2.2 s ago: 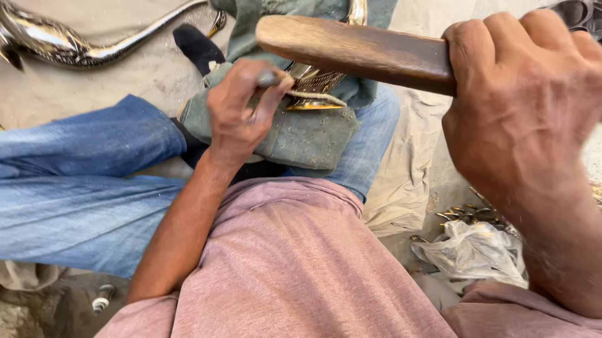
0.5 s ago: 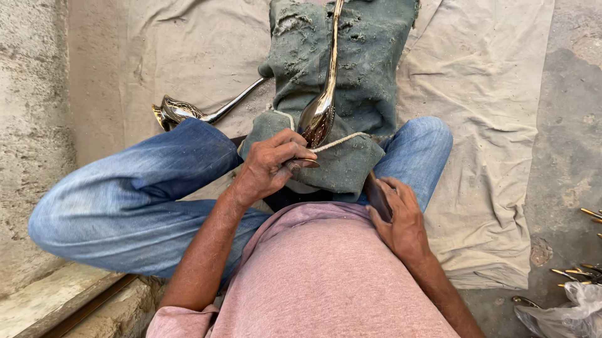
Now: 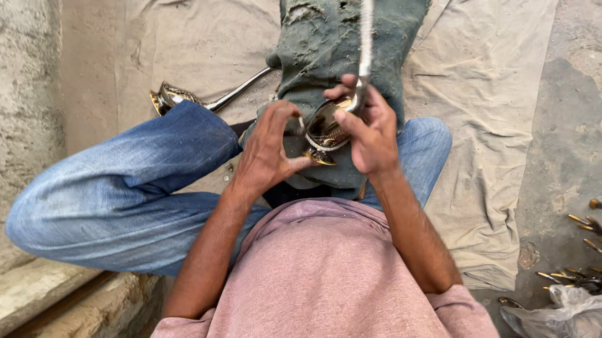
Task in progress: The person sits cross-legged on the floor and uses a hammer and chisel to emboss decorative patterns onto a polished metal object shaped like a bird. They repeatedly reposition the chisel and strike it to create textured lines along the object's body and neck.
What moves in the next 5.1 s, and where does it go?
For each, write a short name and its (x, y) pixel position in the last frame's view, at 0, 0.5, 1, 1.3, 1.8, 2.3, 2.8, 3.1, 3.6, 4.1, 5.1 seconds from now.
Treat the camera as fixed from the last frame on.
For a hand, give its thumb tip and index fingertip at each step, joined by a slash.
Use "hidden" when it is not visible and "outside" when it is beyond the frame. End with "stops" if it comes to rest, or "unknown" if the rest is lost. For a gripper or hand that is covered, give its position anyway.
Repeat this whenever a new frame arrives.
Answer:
wooden mallet stick: (362, 191) (362, 191) hidden hidden hidden hidden (444, 126) (458, 122) (420, 102) (423, 113) (440, 115)
small metal chisel: (320, 143) (333, 131) (309, 108) (294, 93) (282, 109) (229, 177) (298, 109) (307, 109) (316, 103) (318, 106) (322, 111)
polished long-necked metal bird: (340, 113) (453, 81) (345, 180) (298, 169) (280, 157) (276, 149) stops
white rope loop: (320, 146) (349, 123) (334, 113) (325, 106) (305, 101) (314, 95) stops
left hand: (311, 157)/(302, 116) (338, 132)/(342, 122) unknown
right hand: (334, 108)/(341, 71) (518, 78)/(506, 58) (331, 151)/(322, 151) (295, 142)/(300, 120) (291, 191)/(304, 145) (357, 118)/(353, 111) (407, 139)/(417, 117) (410, 154)/(422, 138) (429, 129)/(425, 101) (435, 132)/(437, 113) (431, 134)/(423, 112)

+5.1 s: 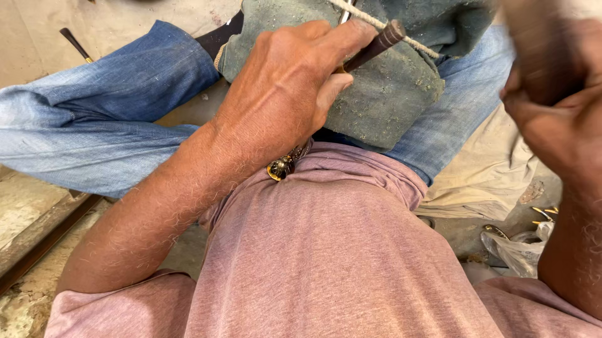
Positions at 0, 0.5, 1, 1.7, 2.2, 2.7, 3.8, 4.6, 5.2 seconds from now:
wooden mallet stick: (541, 52) (565, 54) (501, 44) (552, 79) (560, 76) (481, 60) (489, 71) (562, 82) (547, 50)
small metal chisel: (369, 52) (356, 47) (364, 57) (325, 36) (354, 54) (348, 61) (348, 72) (341, 72) (333, 77)
left hand: (350, 80)/(368, 34) (339, 80)/(356, 24) (343, 91)/(364, 37) (325, 74)/(329, 12) (339, 85)/(352, 30) (334, 92)/(339, 43) (328, 96)/(349, 50) (330, 101)/(338, 58) (326, 104)/(339, 55)
right hand: (516, 84)/(523, 51) (508, 78)/(532, 46) (514, 91)/(526, 66) (494, 112)/(543, 66) (500, 107)/(519, 80) (508, 90)/(524, 60) (518, 115)/(530, 86) (506, 96)/(527, 73) (517, 97)/(527, 82)

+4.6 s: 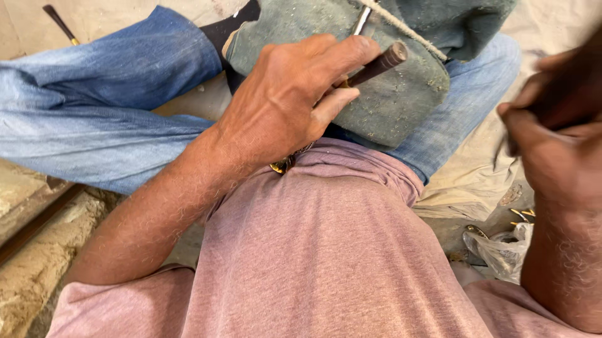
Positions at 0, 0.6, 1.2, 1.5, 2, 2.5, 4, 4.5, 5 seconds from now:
wooden mallet stick: (569, 92) (563, 61) (534, 59) (541, 71) (572, 100) (560, 93) (483, 92) (550, 138) (562, 114)
small metal chisel: (372, 69) (363, 74) (336, 56) (308, 51) (360, 68) (367, 76) (361, 92) (352, 91) (351, 87)
left hand: (355, 98)/(372, 54) (352, 101)/(373, 51) (330, 90)/(341, 39) (313, 89)/(311, 37) (347, 100)/(351, 62) (347, 104)/(361, 63) (343, 112)/(357, 72) (335, 113)/(356, 74) (334, 114)/(353, 75)
right hand: (514, 103)/(537, 83) (530, 104)/(543, 89) (528, 116)/(542, 92) (454, 141)/(477, 117) (508, 123)/(532, 109) (509, 114)/(525, 103) (515, 121)/(526, 116) (509, 131)/(531, 114) (499, 134)/(526, 111)

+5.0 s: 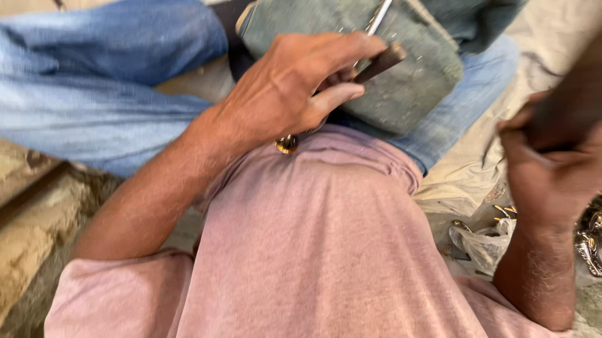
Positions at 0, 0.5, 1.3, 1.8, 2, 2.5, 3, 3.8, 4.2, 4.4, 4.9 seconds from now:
wooden mallet stick: (569, 103) (470, 95) (461, 91) (483, 120) (464, 111) (493, 133) (404, 286) (388, 278) (590, 186) (572, 169) (567, 124)
small metal chisel: (376, 66) (361, 84) (326, 69) (290, 87) (292, 82) (333, 94) (308, 109) (314, 104) (347, 136) (353, 142) (381, 148)
polished long-necked metal bird: (312, 127) (312, 127) (312, 127) (321, 94) (321, 86) (365, 99) (341, 100) (369, 95) (357, 113) (360, 117) (378, 116)
left hand: (356, 94)/(382, 52) (355, 99)/(368, 63) (328, 98)/(330, 58) (318, 134)/(298, 82) (327, 121)/(306, 80) (358, 136)/(327, 101) (336, 155)/(317, 97) (360, 142)/(350, 88) (367, 171)/(360, 111) (373, 172)/(372, 104) (384, 163)/(373, 122)
right hand: (506, 123)/(536, 100) (525, 121)/(535, 104) (489, 134)/(496, 121) (425, 162)/(441, 141) (412, 152)/(429, 131) (425, 164)/(442, 148) outside/(504, 327) outside/(489, 324) (515, 229)/(510, 190) (536, 210)/(516, 170) (499, 148)/(482, 120)

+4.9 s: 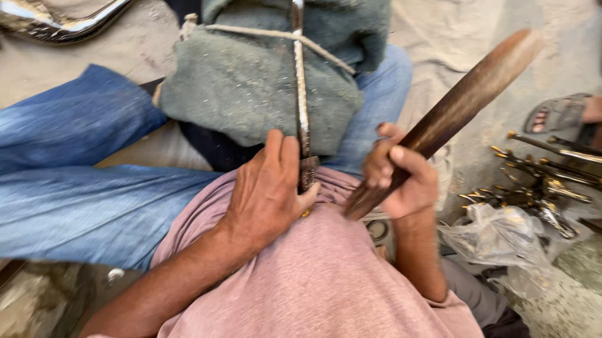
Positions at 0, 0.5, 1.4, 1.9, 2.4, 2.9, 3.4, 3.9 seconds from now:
wooden mallet stick: (442, 122) (416, 115) (492, 91) (440, 58) (484, 88) (536, 122) (469, 63) hidden
small metal chisel: (308, 174) (286, 129) (314, 113) (310, 120) (304, 120) (315, 138) (313, 130) (308, 132)
polished long-necked metal bird: (305, 146) (310, 174) stops
left hand: (316, 186)/(293, 153) (275, 140)/(279, 114) (317, 140)/(309, 103) (314, 144)/(302, 109) (306, 148)/(296, 109) (310, 157)/(308, 124) (315, 155)/(305, 123) (312, 157)/(300, 125)
right hand: (399, 153)/(384, 131) (387, 137)/(391, 120) (459, 112)/(475, 101) (469, 86)/(482, 89) (498, 105)/(511, 111) (502, 125)/(514, 133) (501, 107)/(511, 116) (505, 114)/(514, 126)

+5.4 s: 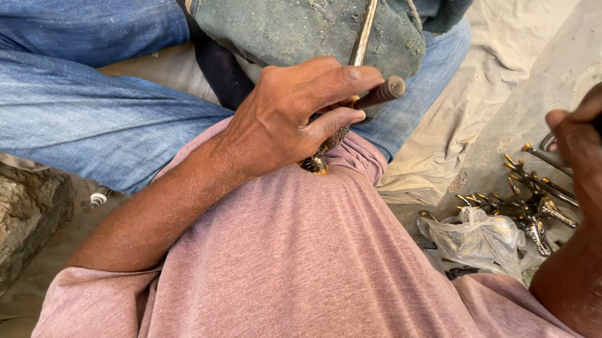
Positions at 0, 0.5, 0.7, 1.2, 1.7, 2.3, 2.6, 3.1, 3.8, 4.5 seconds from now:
wooden mallet stick: hidden (597, 130) (581, 66) (589, 66) (567, 108) (542, 72) (456, 70) (438, 77) (410, 102) (416, 96)
small metal chisel: (374, 97) (371, 86) (369, 98) (372, 102) (369, 105) (276, 67) (304, 112) (279, 112) (251, 109) (327, 32)
polished long-necked metal bird: (334, 138) (334, 138) (334, 138) (334, 138) (334, 138) (334, 138) (343, 105) (331, 84) (299, 89) (316, 84)
left hand: (360, 119)/(375, 78) (365, 114)/(367, 71) (363, 118)/(366, 82) (366, 121)/(370, 87) (358, 125)/(373, 86) (293, 98)/(295, 75) (341, 171)/(337, 107) (306, 138)/(285, 95) (273, 139)/(247, 84) (325, 38)/(339, 4)
right hand: (551, 126)/(553, 128) (551, 122)/(558, 119) (556, 125)/(561, 132) (569, 131)/(576, 150) (551, 138)/(564, 128) (449, 135)/(471, 109) (377, 141)/(396, 114) (368, 128)/(386, 105) (377, 111)/(387, 97) (380, 122)/(388, 108)

